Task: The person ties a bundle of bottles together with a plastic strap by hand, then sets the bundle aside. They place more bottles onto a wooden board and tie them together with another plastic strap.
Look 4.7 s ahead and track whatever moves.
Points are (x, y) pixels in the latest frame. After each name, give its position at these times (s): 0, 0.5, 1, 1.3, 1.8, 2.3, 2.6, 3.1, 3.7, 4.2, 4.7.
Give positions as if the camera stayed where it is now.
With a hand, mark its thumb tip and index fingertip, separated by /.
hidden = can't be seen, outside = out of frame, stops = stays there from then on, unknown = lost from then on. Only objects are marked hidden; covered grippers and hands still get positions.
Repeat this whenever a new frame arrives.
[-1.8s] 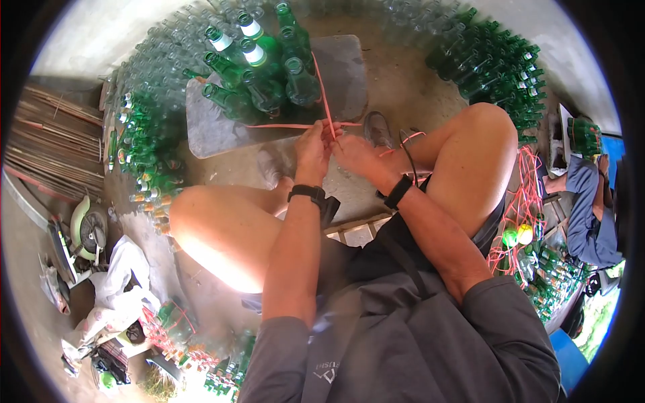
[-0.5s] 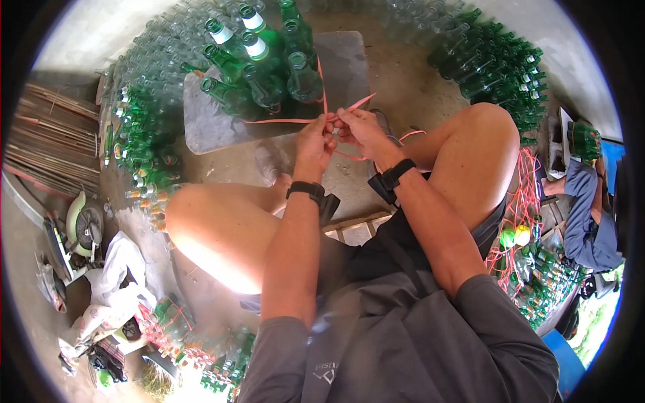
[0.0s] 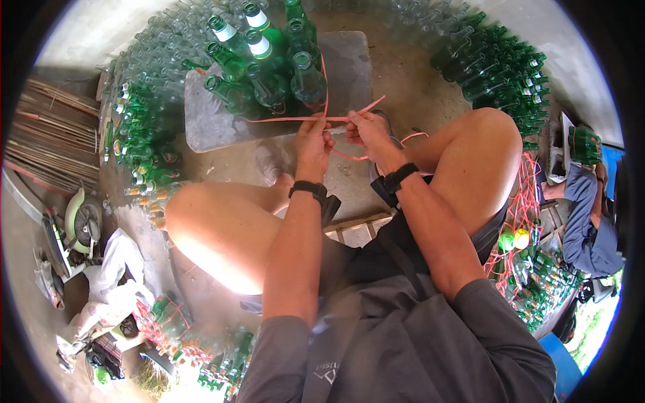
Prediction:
right hand: (351, 112)/(346, 119) (355, 115)/(353, 124) (358, 108)/(357, 120) (345, 92)/(344, 101) (332, 102)/(327, 109) (340, 101)/(332, 103) (334, 111)/(328, 109) (335, 108)/(330, 106) (346, 128)/(346, 125) (355, 107)/(351, 93) (340, 111)/(343, 116)

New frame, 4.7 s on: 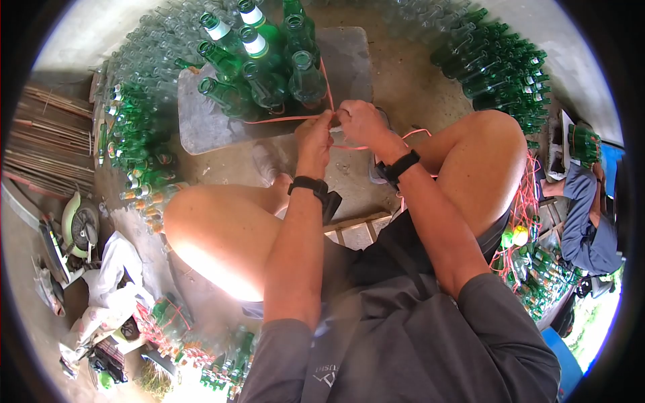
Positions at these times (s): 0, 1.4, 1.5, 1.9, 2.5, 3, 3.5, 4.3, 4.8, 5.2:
left hand: (329, 109)/(332, 115) (323, 110)/(320, 113) (321, 111)/(323, 114) (321, 113)/(322, 114) (320, 114)/(322, 115) (319, 118)/(322, 119) (323, 116)/(328, 116) (324, 121)/(322, 114) (326, 113)/(324, 111) (326, 113)/(320, 112)
right hand: (340, 111)/(342, 115) (334, 105)/(327, 99) (333, 107)/(329, 103) (333, 105)/(332, 104) (334, 105)/(336, 108) (328, 111)/(329, 115) (329, 113)/(328, 117) stops

